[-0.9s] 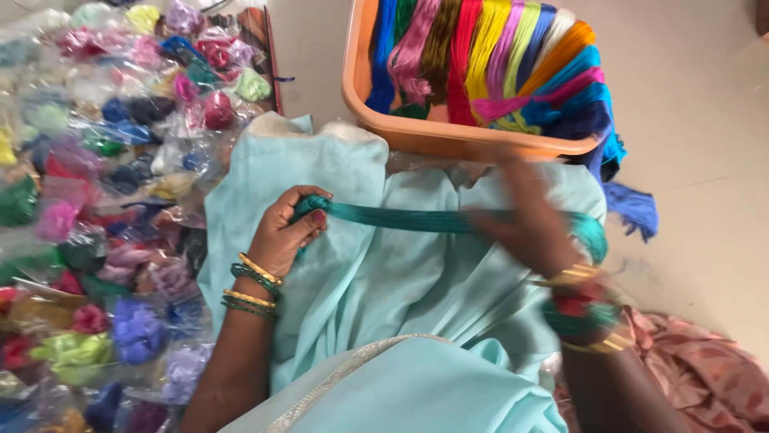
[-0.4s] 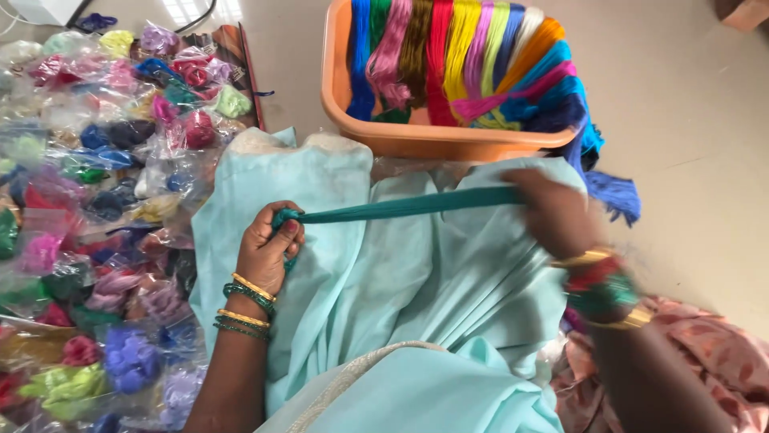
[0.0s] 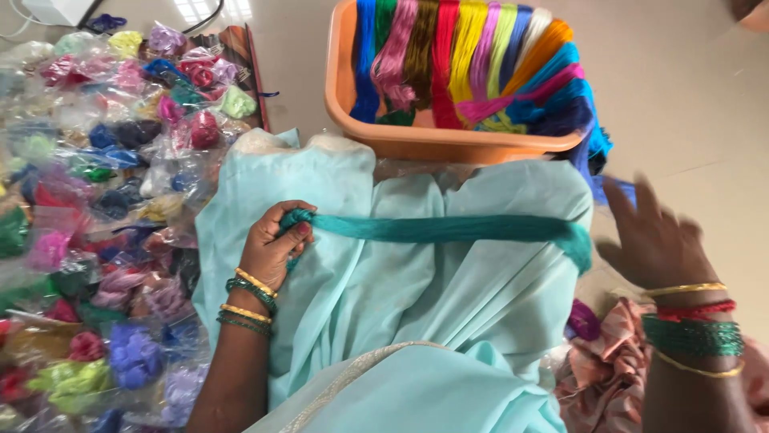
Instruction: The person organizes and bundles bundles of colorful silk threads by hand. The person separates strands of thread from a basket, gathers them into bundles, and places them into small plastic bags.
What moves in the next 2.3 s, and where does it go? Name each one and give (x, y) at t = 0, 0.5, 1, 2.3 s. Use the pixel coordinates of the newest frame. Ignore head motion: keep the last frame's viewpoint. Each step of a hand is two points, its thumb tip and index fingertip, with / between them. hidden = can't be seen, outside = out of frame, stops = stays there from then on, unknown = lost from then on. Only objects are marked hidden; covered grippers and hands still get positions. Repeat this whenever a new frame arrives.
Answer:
left hand: (310, 226)/(311, 210) (301, 213)/(305, 203) (306, 218)/(309, 205) (307, 216)/(312, 206)
right hand: (603, 247)/(611, 182) (393, 206)/(370, 189) (625, 272)/(629, 239) (537, 200)/(523, 171)

